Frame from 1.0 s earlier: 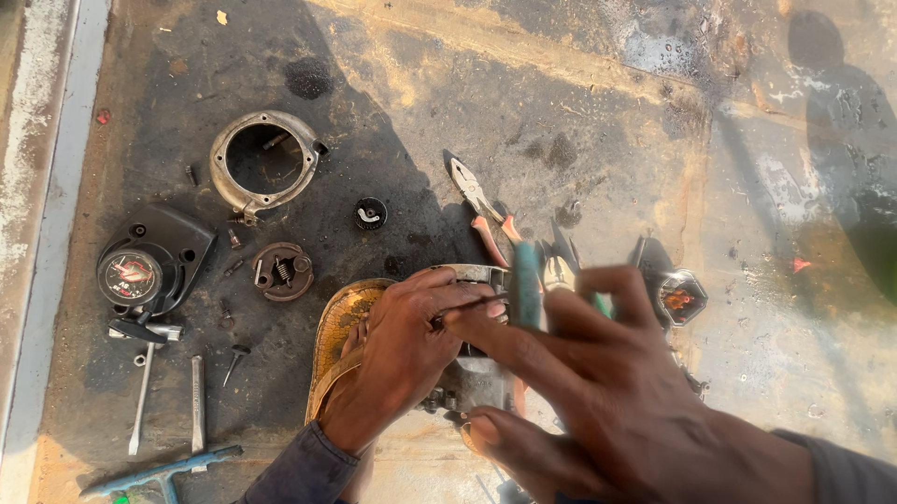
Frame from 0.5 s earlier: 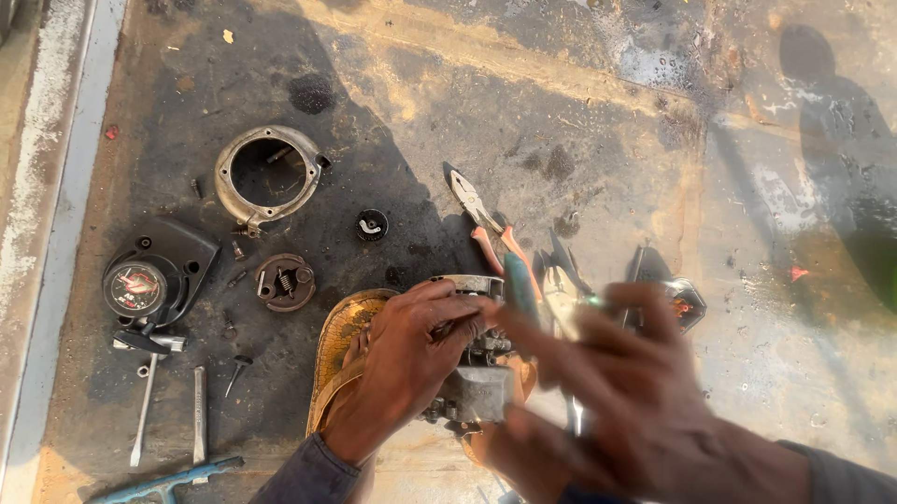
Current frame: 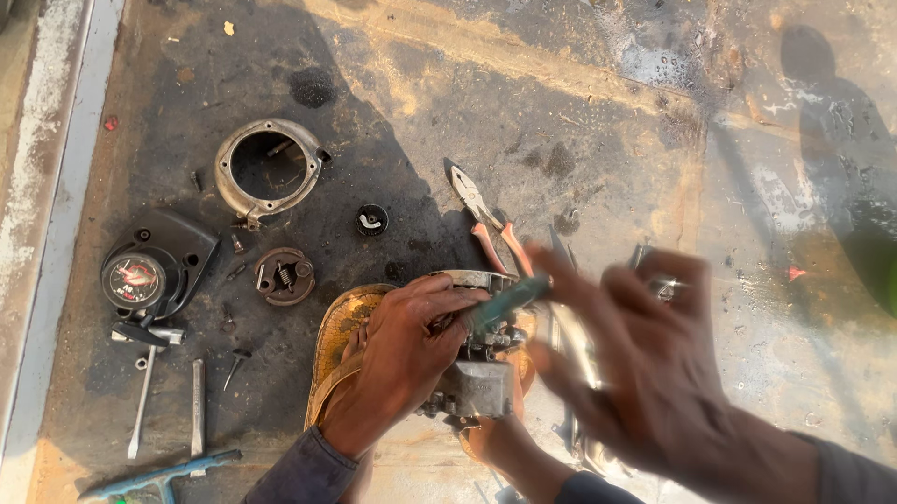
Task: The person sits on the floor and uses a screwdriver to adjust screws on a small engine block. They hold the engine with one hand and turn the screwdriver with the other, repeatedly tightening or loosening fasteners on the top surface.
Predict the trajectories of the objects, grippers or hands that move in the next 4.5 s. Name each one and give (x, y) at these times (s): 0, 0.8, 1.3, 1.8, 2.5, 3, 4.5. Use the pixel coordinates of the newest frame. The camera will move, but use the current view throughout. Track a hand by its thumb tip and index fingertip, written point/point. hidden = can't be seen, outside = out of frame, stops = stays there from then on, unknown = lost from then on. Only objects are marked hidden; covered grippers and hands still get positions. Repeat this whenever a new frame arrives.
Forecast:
teal T-handle screwdriver: (502, 304) (489, 279) (516, 277) (521, 276) (613, 270) (640, 307) (559, 320)
left hand: (485, 322)/(489, 305) (485, 319)/(489, 302) (452, 325)/(448, 300) (448, 324)/(440, 311) (466, 329)/(459, 321) (459, 329)/(445, 311) (358, 296)/(367, 345)
right hand: (522, 352)/(512, 252) (521, 351)/(507, 270) (519, 324)/(499, 302) (521, 323)/(505, 304) (597, 295)/(590, 281) (627, 325)/(638, 262) (551, 338)/(556, 292)

